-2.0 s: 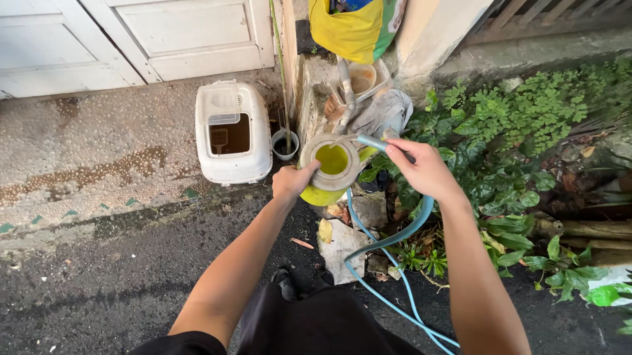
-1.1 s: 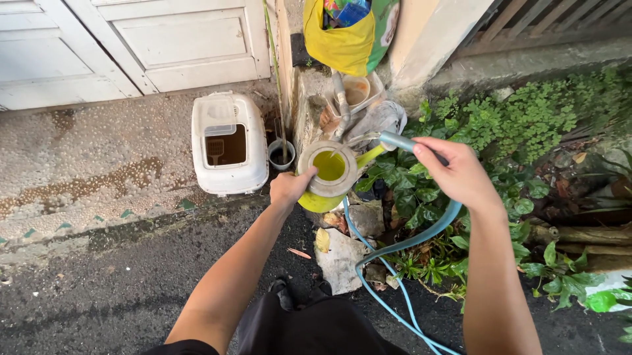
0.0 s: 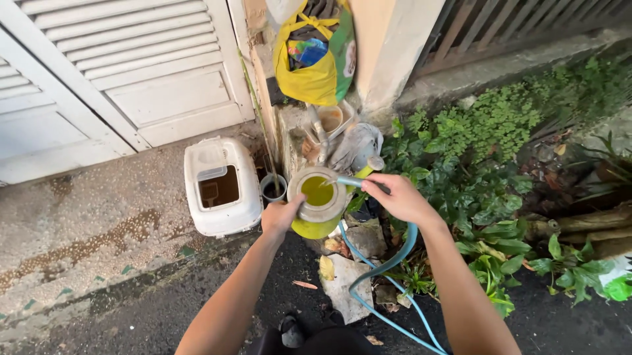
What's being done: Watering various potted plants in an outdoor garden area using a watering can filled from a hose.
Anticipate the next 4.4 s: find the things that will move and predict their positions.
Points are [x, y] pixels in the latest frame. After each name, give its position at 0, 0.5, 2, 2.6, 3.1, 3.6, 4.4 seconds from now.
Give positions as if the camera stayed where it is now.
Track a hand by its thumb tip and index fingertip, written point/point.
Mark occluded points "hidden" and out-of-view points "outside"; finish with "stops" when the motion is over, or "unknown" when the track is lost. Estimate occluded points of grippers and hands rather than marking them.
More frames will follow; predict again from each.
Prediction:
lime-green watering can: [318, 200] [317, 205] [320, 211] [318, 205] [323, 205] [351, 199] [352, 191]
light blue garden hose: [406, 248] [408, 262] [405, 275] [405, 259] [397, 258] [415, 258] [423, 241]
left hand: [303, 198]/[294, 212] [303, 202]/[291, 216] [307, 208]/[292, 218] [304, 202]/[293, 213] [310, 202]/[296, 214] [338, 196]/[326, 209] [341, 189]/[329, 203]
right hand: [364, 187]/[362, 185] [365, 193]/[364, 192] [363, 203]/[361, 200] [365, 194]/[363, 191] [364, 194]/[364, 192] [384, 200]/[384, 198] [388, 184]/[387, 184]

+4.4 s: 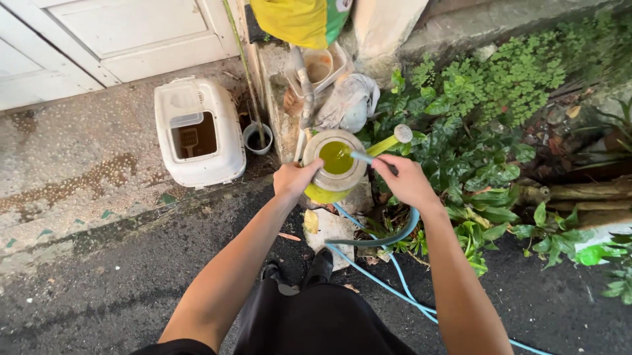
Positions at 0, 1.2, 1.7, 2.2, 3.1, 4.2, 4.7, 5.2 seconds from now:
lime-green watering can: [335, 165] [315, 164] [314, 164] [313, 164] [310, 171] [301, 177] [290, 182] [298, 177]
light blue garden hose: [405, 232] [382, 224] [379, 225] [372, 228] [373, 236] [339, 226] [327, 225] [331, 222]
left hand: [321, 164]/[308, 175] [301, 163]/[290, 175] [300, 164]/[288, 175] [298, 165]/[287, 174] [294, 172]/[284, 180] [287, 178]/[280, 184] [276, 184]/[269, 193] [286, 177]/[278, 186]
right hand: [375, 164]/[375, 162] [349, 165]/[349, 166] [344, 171]/[342, 167] [334, 176]/[334, 173] [340, 180]/[340, 178] [325, 190]/[328, 189] [315, 194]/[319, 194] [322, 188]/[329, 188]

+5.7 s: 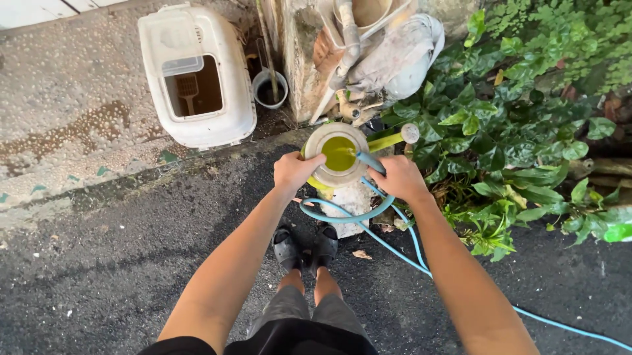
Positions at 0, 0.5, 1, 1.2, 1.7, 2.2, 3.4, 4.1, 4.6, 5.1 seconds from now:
lime-green watering can: [337, 157] [326, 154] [313, 157] [314, 159] [330, 179] [414, 288] outside outside outside outside
light blue garden hose: [371, 213] [359, 182] [347, 181] [336, 190] outside stops
left hand: [322, 159]/[308, 168] [313, 157]/[299, 168] [300, 160]/[289, 167] [302, 162]/[291, 168] [314, 182]/[299, 190] [408, 293]/[379, 287] outside outside outside outside
right hand: [369, 171]/[375, 171] [359, 145]/[372, 145] [349, 140]/[360, 145] [337, 153]/[350, 152] [441, 198]/[439, 195] [488, 286]/[468, 292] outside outside outside outside

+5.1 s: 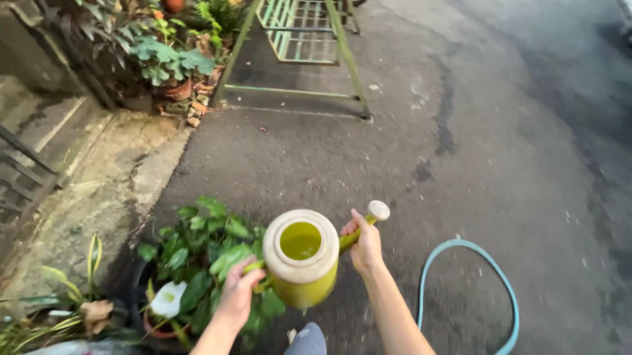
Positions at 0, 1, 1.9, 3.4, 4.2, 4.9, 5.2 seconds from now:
lime-green watering can: [301, 256] [207, 39] outside outside outside outside outside
left hand: [262, 273]/[264, 268] [196, 53]/[193, 56] outside outside outside outside outside
right hand: [356, 213]/[357, 228] [215, 9]/[224, 17] outside outside outside outside outside

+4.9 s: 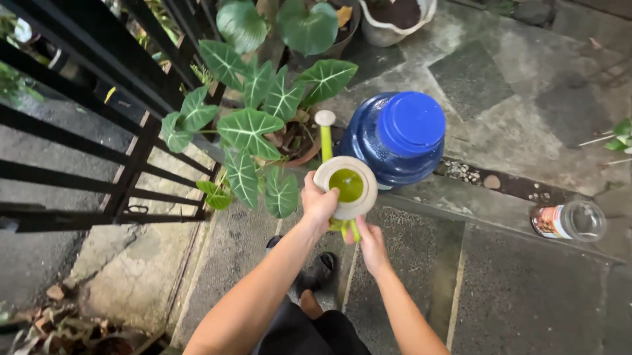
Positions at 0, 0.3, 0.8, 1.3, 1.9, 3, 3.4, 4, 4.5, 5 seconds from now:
lime-green watering can: [345, 191] [342, 195] [343, 200] [344, 199] [344, 203] [362, 219] [364, 216] [371, 214] [369, 225] [365, 236]
left hand: [335, 190]/[319, 171] [339, 190]/[316, 181] [323, 179]/[319, 172] [323, 179]/[319, 175] [302, 160]/[313, 161] [327, 182]/[325, 173] [326, 181]/[323, 170] [330, 184]/[324, 174] [336, 186]/[333, 174] [336, 194]/[334, 184]
right hand: [361, 217]/[349, 233] [366, 205]/[369, 224] [358, 198]/[360, 219] [358, 195]/[360, 215] [359, 198]/[362, 217] [378, 214]/[385, 236] [384, 211]/[389, 232] [386, 210]/[395, 227] [387, 221]/[393, 243] [381, 232]/[382, 252]

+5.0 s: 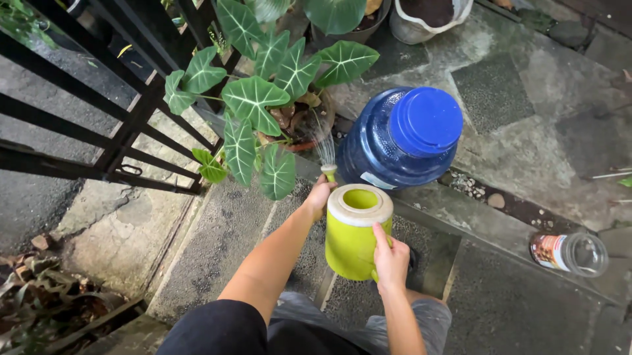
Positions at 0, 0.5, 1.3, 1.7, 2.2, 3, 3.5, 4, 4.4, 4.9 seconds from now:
lime-green watering can: [358, 230] [352, 234] [350, 224] [348, 227] [348, 227] [398, 224] [619, 256] outside outside outside
left hand: [336, 183]/[336, 173] [328, 191]/[329, 181] [323, 182]/[323, 170] [317, 186]/[319, 172] [318, 185]/[321, 173] [364, 175]/[363, 160] [608, 180]/[605, 167] outside outside outside
right hand: [377, 226]/[374, 247] [369, 232]/[367, 251] [367, 221]/[366, 242] [368, 229]/[370, 252] [367, 226]/[363, 244] [432, 238]/[418, 247] [631, 290]/[608, 289] outside outside outside

